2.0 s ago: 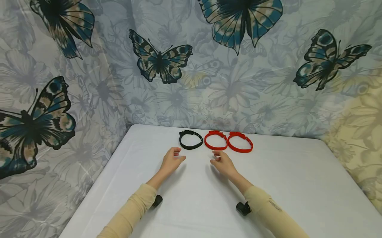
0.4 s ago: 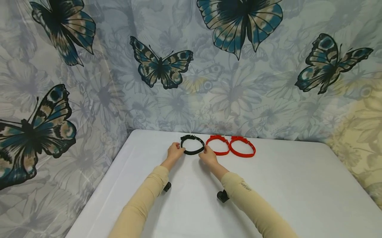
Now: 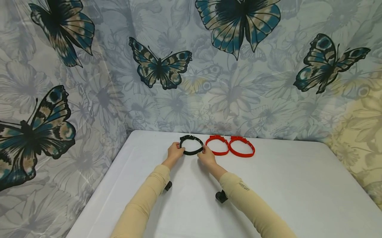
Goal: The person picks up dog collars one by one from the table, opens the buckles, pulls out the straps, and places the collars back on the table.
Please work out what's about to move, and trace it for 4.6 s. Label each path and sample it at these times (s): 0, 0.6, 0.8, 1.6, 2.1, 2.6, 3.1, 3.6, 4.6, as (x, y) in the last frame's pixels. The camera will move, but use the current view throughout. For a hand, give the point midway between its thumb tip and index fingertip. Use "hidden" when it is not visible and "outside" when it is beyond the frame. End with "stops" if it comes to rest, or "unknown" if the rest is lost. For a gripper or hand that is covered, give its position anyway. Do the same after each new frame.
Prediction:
black dog collar: (192, 145) (190, 147) (190, 149) (201, 160) (209, 175) (213, 184) (215, 188) stops
left hand: (187, 146) (186, 150) (185, 151) (196, 163) (202, 178) (206, 189) (207, 191) stops
right hand: (206, 150) (206, 148) (207, 148) (217, 161) (225, 176) (231, 189) (232, 195) stops

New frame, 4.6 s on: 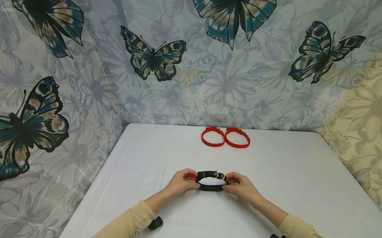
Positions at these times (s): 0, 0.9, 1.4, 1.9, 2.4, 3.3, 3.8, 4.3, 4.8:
left hand: (205, 182) (206, 178) (206, 178) (206, 177) (207, 175) (212, 173) (214, 174) stops
right hand: (228, 184) (229, 183) (228, 178) (228, 178) (227, 177) (224, 175) (223, 173) (219, 174) (219, 174)

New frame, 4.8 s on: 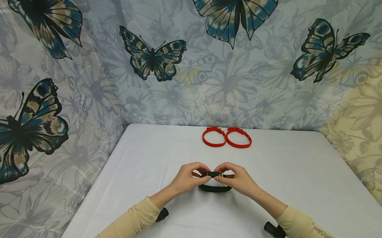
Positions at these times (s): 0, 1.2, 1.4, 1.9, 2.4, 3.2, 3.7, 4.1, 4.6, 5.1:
black dog collar: (215, 182) (214, 183) (214, 183) (214, 182) (213, 183) (213, 182) (214, 182) (214, 181) (211, 186) (209, 189)
right hand: (220, 175) (218, 176) (219, 176) (219, 175) (217, 175) (217, 172) (218, 171) (224, 165) stops

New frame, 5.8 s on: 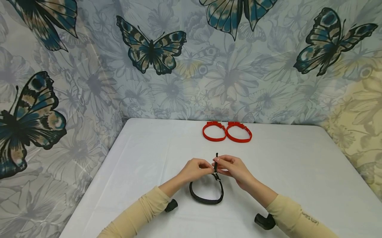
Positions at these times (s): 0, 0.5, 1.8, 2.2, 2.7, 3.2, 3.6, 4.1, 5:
left hand: (219, 171) (219, 174) (212, 167) (211, 167) (210, 168) (207, 168) (209, 169) stops
right hand: (220, 160) (219, 161) (222, 181) (219, 176) (221, 174) (223, 174) (221, 172) (222, 172) (220, 170)

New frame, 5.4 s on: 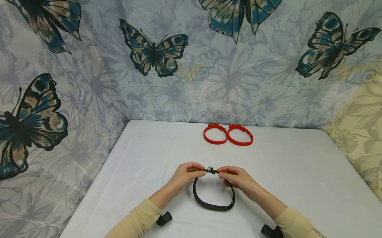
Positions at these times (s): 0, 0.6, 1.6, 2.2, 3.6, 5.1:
black dog collar: (214, 190) (215, 198) (218, 172) (225, 160) (224, 157) (222, 157)
left hand: (210, 172) (205, 170) (191, 152) (190, 146) (188, 149) (179, 152)
right hand: (223, 173) (230, 174) (256, 156) (266, 151) (272, 158) (272, 162)

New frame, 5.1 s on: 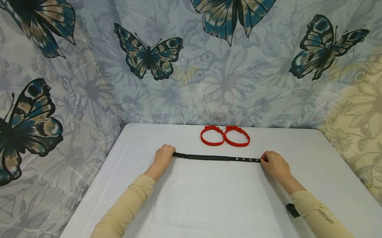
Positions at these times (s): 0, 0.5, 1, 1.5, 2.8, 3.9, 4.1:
left hand: (176, 155) (181, 156) (190, 152) (199, 143) (207, 135) (206, 137) (205, 138)
right hand: (268, 162) (267, 161) (257, 156) (239, 148) (230, 144) stops

